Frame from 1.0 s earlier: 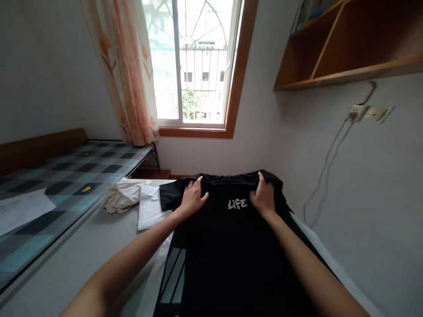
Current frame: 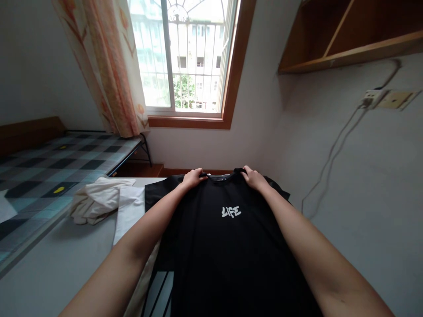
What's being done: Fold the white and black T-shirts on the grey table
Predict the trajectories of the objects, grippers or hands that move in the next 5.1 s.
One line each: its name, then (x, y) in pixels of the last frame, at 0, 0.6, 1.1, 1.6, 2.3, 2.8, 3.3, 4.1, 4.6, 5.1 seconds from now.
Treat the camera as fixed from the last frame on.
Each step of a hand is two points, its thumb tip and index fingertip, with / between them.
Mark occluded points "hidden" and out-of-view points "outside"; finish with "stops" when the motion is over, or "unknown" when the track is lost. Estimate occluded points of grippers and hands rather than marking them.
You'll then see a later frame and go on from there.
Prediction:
black T-shirt with white LIFE print: (225, 247) (225, 240) (225, 237) (221, 235) (223, 234) (222, 233) (220, 232) (223, 237) stops
right hand: (242, 172)/(243, 171) (242, 177)/(244, 176) (234, 175)/(233, 173) (211, 185)/(215, 179) (210, 185)/(202, 179) (196, 174)/(195, 175) (195, 172)/(195, 172) (283, 191)/(284, 192) (289, 187)/(291, 185) (283, 183)/(282, 183)

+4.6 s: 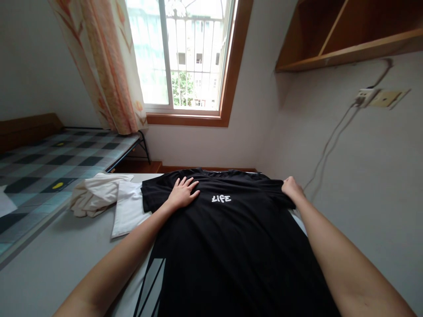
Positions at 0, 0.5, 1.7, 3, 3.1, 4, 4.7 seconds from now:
left hand: (200, 192)/(198, 182) (200, 192)/(198, 182) (199, 191)/(198, 182) (199, 191)/(198, 182) (199, 191)/(198, 182) (199, 191)/(198, 183) (183, 214)/(188, 210)
right hand: (282, 182)/(284, 181) (276, 178)/(276, 179) (262, 177)/(263, 176) unknown

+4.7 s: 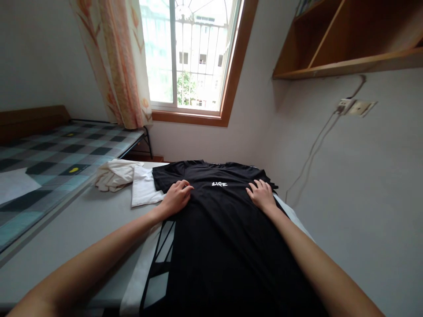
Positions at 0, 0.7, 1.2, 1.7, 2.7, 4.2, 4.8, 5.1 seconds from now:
black T-shirt with white LIFE print: (219, 211) (219, 219) (220, 221) (219, 224) (220, 228) (221, 233) (222, 236) (225, 246)
left hand: (190, 192)/(193, 190) (184, 200)/(179, 209) (182, 213)/(184, 198) (180, 229)/(179, 223) (180, 262)/(172, 259) (169, 258)/(169, 262) (174, 268)/(167, 263) (177, 276)/(163, 268)
right hand: (248, 189)/(249, 184) (258, 218)/(261, 221) (265, 230)/(265, 231) (266, 230)/(265, 232) (266, 235)/(266, 235) (301, 262)/(298, 260) (313, 264)/(313, 272) unknown

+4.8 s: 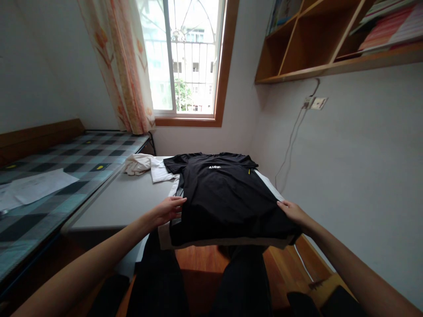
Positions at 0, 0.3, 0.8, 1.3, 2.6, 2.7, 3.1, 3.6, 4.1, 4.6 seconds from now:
left hand: (189, 201)/(183, 202) (191, 201)/(181, 205) (188, 201)/(179, 206) (186, 213)/(182, 212) (188, 219)/(186, 212) (189, 227)/(190, 221) (184, 233)/(196, 231) (182, 225)/(188, 225) (180, 238)/(176, 238) (206, 211)/(203, 213)

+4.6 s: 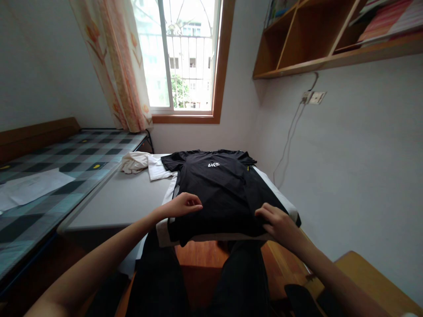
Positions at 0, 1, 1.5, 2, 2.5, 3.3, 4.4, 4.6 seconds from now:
left hand: (204, 208)/(201, 210) (207, 197)/(209, 192) (204, 188)/(205, 187) (202, 186)/(204, 184) (202, 186)/(204, 184) (196, 173)/(195, 170) (177, 165)/(174, 162) (177, 165)/(174, 163)
right hand: (267, 222)/(257, 218) (279, 232)/(280, 233) (252, 165)/(254, 163) unknown

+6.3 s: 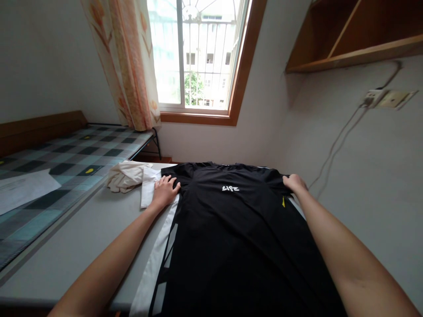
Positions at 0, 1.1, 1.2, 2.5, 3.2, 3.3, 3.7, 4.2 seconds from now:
right hand: (284, 176)/(288, 178) (291, 184)/(291, 184) (288, 179)/(287, 179) (238, 187)/(242, 181) unknown

